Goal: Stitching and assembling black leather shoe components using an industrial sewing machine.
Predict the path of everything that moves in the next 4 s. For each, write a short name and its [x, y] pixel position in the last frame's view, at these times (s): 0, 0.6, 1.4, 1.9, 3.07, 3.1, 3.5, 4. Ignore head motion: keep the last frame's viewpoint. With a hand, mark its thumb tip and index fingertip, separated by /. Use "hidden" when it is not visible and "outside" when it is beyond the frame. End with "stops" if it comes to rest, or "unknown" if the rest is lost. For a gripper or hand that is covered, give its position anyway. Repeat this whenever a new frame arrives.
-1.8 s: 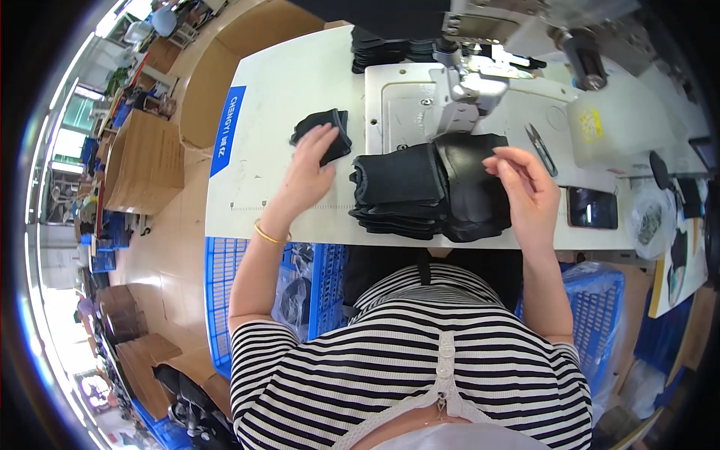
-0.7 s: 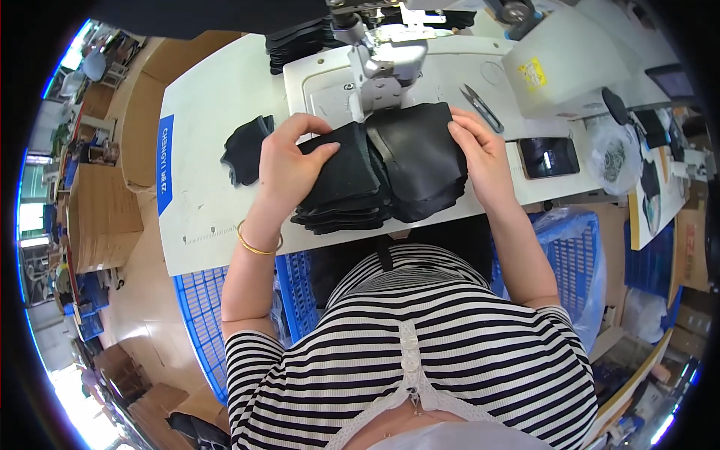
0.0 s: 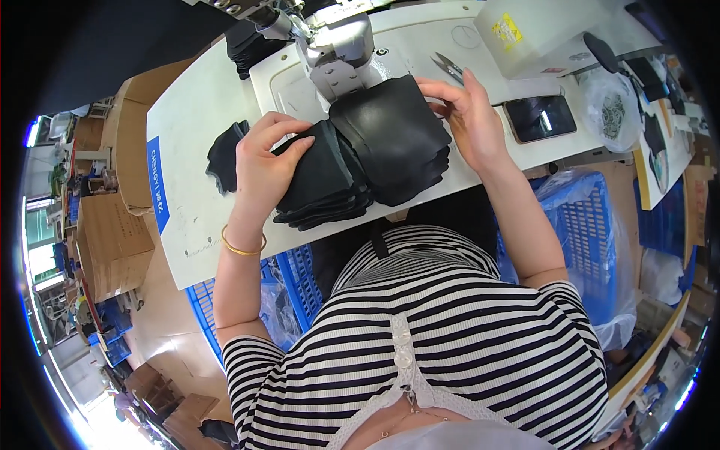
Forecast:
matte dark leather piece: [319, 166] [285, 170] [240, 131] [236, 156] [309, 133] [311, 132] stops
glossy black leather piece: [390, 129] [388, 136] [387, 131] [387, 131] [381, 175] stops
left hand: [306, 142]/[307, 126] [291, 121]/[293, 112] [235, 89]/[240, 80] [250, 99]/[257, 89] [328, 103]/[322, 94] stops
right hand: [466, 74]/[413, 89] [452, 75]/[417, 91] [449, 72]/[413, 90] [422, 95]/[423, 91] [356, 116]/[356, 104] stops

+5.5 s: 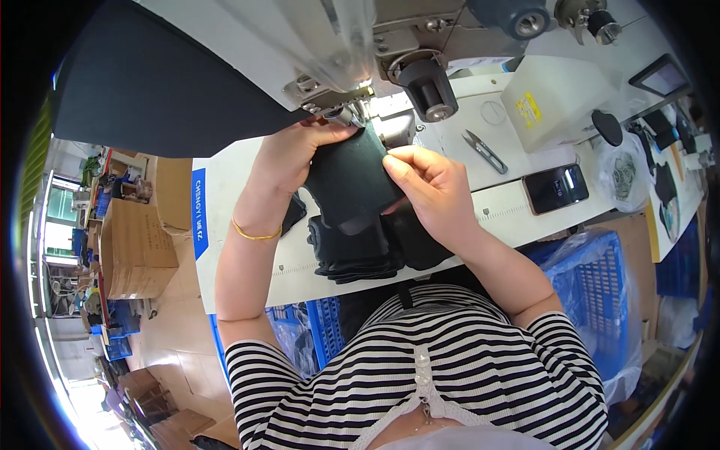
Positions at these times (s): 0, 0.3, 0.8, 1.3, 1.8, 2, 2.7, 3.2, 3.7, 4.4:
matte dark leather piece: [351, 177] [349, 179] [350, 171] [347, 167] [340, 156] [339, 152] [360, 151] [354, 139] [355, 140] [361, 131]
glossy black leather piece: [359, 224] [355, 226] [356, 217] [351, 211] [339, 196] [339, 190] hidden hidden hidden hidden
left hand: [349, 128]/[350, 115] [347, 129]/[347, 115] [347, 126]/[350, 114] [341, 120]/[346, 108] [320, 97]/[322, 84] [321, 90]/[325, 77] [366, 167]/[357, 147] [361, 173]/[372, 161] [355, 173]/[366, 156] [344, 151]/[356, 139]
right hand: [389, 161]/[378, 169] [391, 175]/[379, 180] [391, 185]/[381, 191] [390, 174]/[377, 178] [383, 153]/[370, 159] [378, 149]/[367, 153] [392, 158]/[381, 158] [391, 160]/[381, 170] [386, 162]/[383, 175] [382, 152]/[371, 163]

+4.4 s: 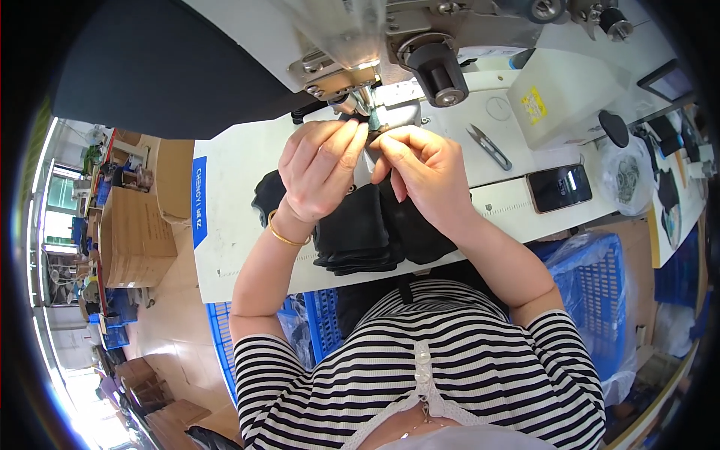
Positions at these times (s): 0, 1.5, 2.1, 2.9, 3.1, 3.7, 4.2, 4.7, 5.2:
matte dark leather piece: [366, 119] [345, 129] [283, 195] [267, 195] stops
matte dark leather piece: [352, 224] [352, 224] [352, 224] [358, 240] [389, 224] [392, 217] [394, 215] [381, 197] [359, 180]
glossy black leather piece: [417, 227] [417, 227] [409, 205] [404, 203] [402, 177] [424, 236] [426, 236] [428, 236] [374, 234]
left hand: [348, 140]/[360, 128] [343, 128]/[337, 105] [278, 208]/[284, 179] [353, 213]/[358, 199] [377, 197]/[375, 192] [387, 185]/[384, 170] [391, 183]/[387, 172] [359, 160]/[356, 148] [356, 132]/[356, 124]
right hand: [387, 142]/[375, 152] [423, 183]/[442, 151] [421, 188]/[435, 153] [429, 178]/[429, 163] [405, 195]/[401, 178] [415, 191]/[410, 180] [417, 189]/[412, 177] [415, 203]/[414, 189] [405, 182]/[396, 184]

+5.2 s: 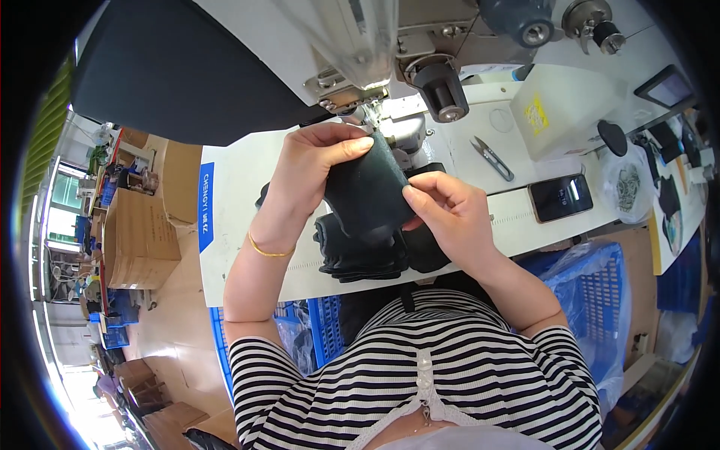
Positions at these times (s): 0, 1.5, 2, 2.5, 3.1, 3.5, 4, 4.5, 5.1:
matte dark leather piece: [366, 188] [363, 170] [358, 160] [353, 146] [373, 134] [366, 136] [366, 133] [371, 129] [368, 125]
glossy black leather piece: [380, 240] [370, 214] [362, 200] [351, 181] hidden hidden hidden hidden hidden
left hand: [364, 142]/[364, 134] [361, 128]/[356, 116] [345, 113]/[350, 97] [351, 99]/[342, 86] [373, 161]/[379, 150] [370, 168]/[385, 158] [366, 167]/[378, 153] [360, 164]/[369, 138] [357, 138]/[362, 125]
right hand: [410, 191]/[401, 192] [408, 185]/[397, 190] [399, 171]/[389, 173] [391, 152]/[379, 154] [399, 157]/[395, 158] [398, 155]/[392, 166] [396, 156]/[391, 171] [394, 153]/[382, 166] [389, 165]/[379, 178]

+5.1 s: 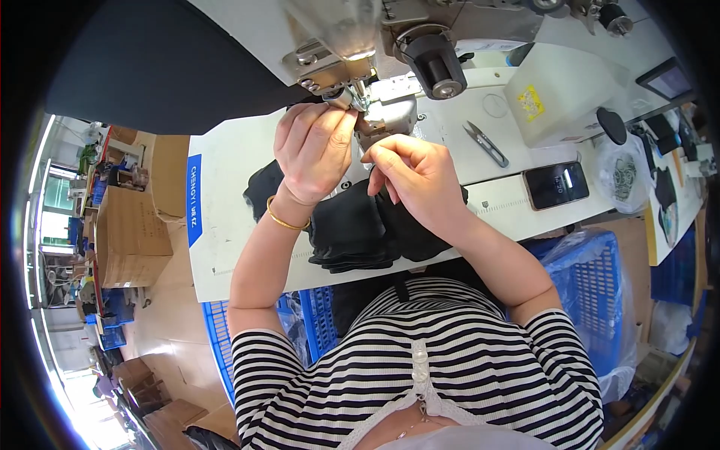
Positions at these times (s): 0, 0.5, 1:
right hand: [378, 153]/[368, 167] [378, 159]/[370, 173] [397, 169]/[390, 174]

